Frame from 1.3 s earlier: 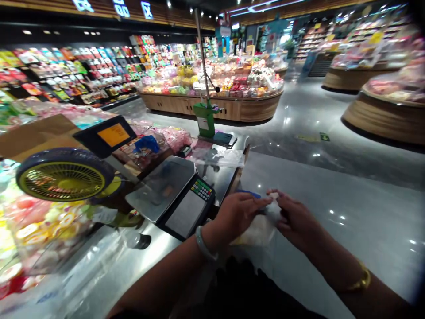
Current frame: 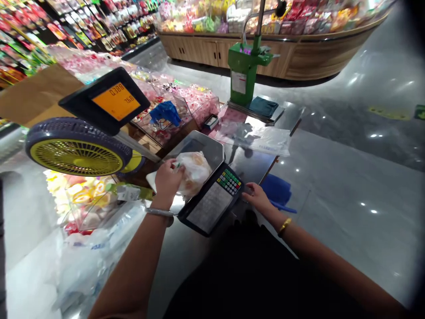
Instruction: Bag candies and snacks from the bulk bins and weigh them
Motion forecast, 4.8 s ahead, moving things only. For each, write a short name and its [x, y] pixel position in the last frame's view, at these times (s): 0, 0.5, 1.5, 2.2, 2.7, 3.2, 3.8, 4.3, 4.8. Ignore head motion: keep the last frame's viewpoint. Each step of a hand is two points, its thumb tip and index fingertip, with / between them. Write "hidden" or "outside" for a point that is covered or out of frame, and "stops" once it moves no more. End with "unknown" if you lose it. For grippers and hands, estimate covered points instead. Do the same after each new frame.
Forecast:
white plastic bag of snacks: [192, 173] [188, 172] [188, 172] [188, 172] [188, 172] [193, 171] [194, 174] [182, 183] [158, 241]
small price label: hidden hidden hidden [233, 166] [235, 146] [202, 149] [200, 154] hidden hidden
left hand: [183, 168]/[177, 163] [189, 185]/[174, 172] [212, 191]/[208, 178] [209, 193]/[210, 180] [197, 183]/[188, 170] [189, 177]/[187, 169] [187, 175]/[169, 162] [172, 178]/[162, 177] [69, 264]/[87, 189]
right hand: [243, 194]/[245, 186] [230, 188]/[241, 174] [231, 191]/[239, 172] [231, 163]/[235, 158] [231, 150]/[234, 145] [198, 153]/[200, 148] [196, 155]/[201, 151] [174, 171]/[175, 173] unknown

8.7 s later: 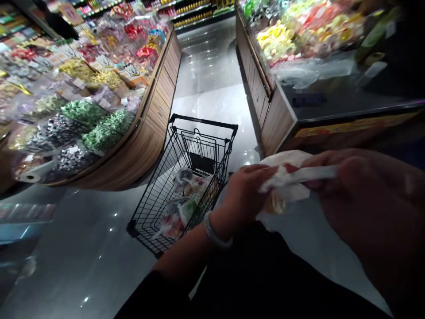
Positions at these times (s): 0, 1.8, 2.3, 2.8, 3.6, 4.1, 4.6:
white plastic bag of snacks: [282, 184] [157, 204] [162, 192] hidden hidden hidden hidden
clear plastic bag with blue print: [309, 71] [309, 71] [309, 71] [309, 71] [309, 71] [309, 71] [278, 62]
left hand: [281, 187]/[283, 173] [158, 204]/[156, 204] unknown

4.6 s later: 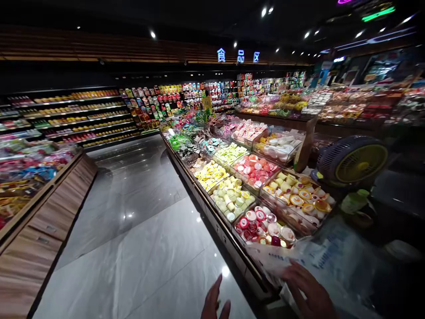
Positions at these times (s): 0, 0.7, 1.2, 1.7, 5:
clear plastic bag with blue print: [282, 264] [244, 240] [236, 202] [216, 186] [237, 178]
left hand: [226, 298]/[223, 278] [226, 222]/[226, 233] [229, 191]/[226, 199] [207, 166]/[206, 167] [232, 162]/[237, 165]
right hand: [286, 282]/[277, 275] [255, 213]/[252, 210] [227, 206]/[226, 194] [224, 181]/[226, 178] [253, 158]/[252, 159]

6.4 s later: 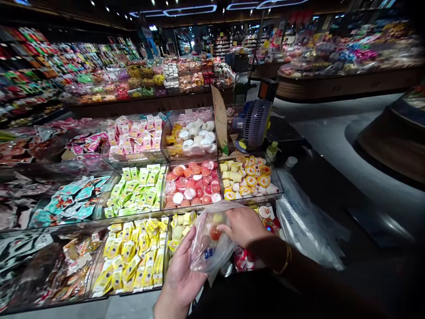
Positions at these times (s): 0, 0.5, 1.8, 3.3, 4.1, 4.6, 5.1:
clear plastic bag with blue print: [214, 237] [272, 219] [276, 228] [278, 226] [283, 226] [282, 225] [280, 230]
orange-red jelly cup: [215, 232] [272, 216] hidden hidden hidden hidden hidden
pale yellow jelly cup: hidden hidden hidden [276, 221] [276, 231] [274, 228] hidden
white jelly cup: hidden hidden hidden hidden [252, 189] [255, 185] [275, 230]
left hand: [197, 228]/[205, 216] [257, 214]/[261, 207] [261, 221]/[266, 214] [263, 225]/[270, 219] [264, 229]/[261, 220] stops
right hand: [217, 227]/[226, 219] [272, 202]/[272, 206] [275, 231]/[264, 224] [279, 227]/[266, 218] [254, 192]/[250, 192] [257, 177]/[256, 183] [270, 225]/[271, 230]

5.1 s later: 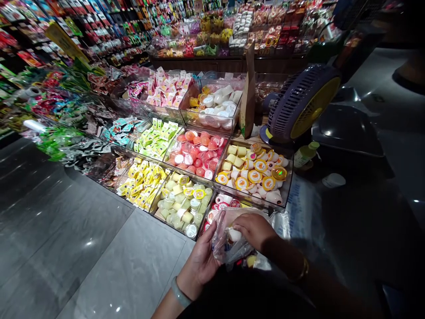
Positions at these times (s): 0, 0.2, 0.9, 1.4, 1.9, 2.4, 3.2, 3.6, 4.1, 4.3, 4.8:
clear plastic bag with blue print: [238, 237] [235, 235] [238, 233] [239, 233] [238, 230] [237, 229] [237, 229] [228, 224] [231, 229] [229, 224] [226, 221]
white jelly cup: [234, 234] [240, 227] [239, 229] [240, 229] [239, 226] hidden hidden hidden hidden hidden hidden
white jelly cup: hidden hidden [231, 184] [231, 184] [237, 188] [242, 226] hidden hidden hidden hidden hidden
jelly cup with orange-rimmed lid: hidden hidden hidden hidden hidden hidden hidden [265, 190] [237, 223] [230, 224] [230, 224]
left hand: [218, 222]/[228, 216] [218, 223]/[228, 218] [217, 225]/[229, 222] [218, 225]/[229, 220] [217, 221]/[227, 216] [218, 221]/[225, 214] [218, 221]/[225, 213] [208, 218]/[214, 206] [215, 215]/[223, 208] [206, 215]/[215, 206] [202, 214]/[210, 211]
right hand: [233, 226]/[232, 231] [239, 203]/[235, 207] [234, 183]/[232, 184] [234, 184]/[230, 184] [246, 188]/[242, 192] [267, 197]/[263, 199] [273, 181]/[276, 179] [265, 187]/[264, 187] [243, 210]/[237, 211] [256, 205]/[249, 203] [247, 238]/[243, 230]

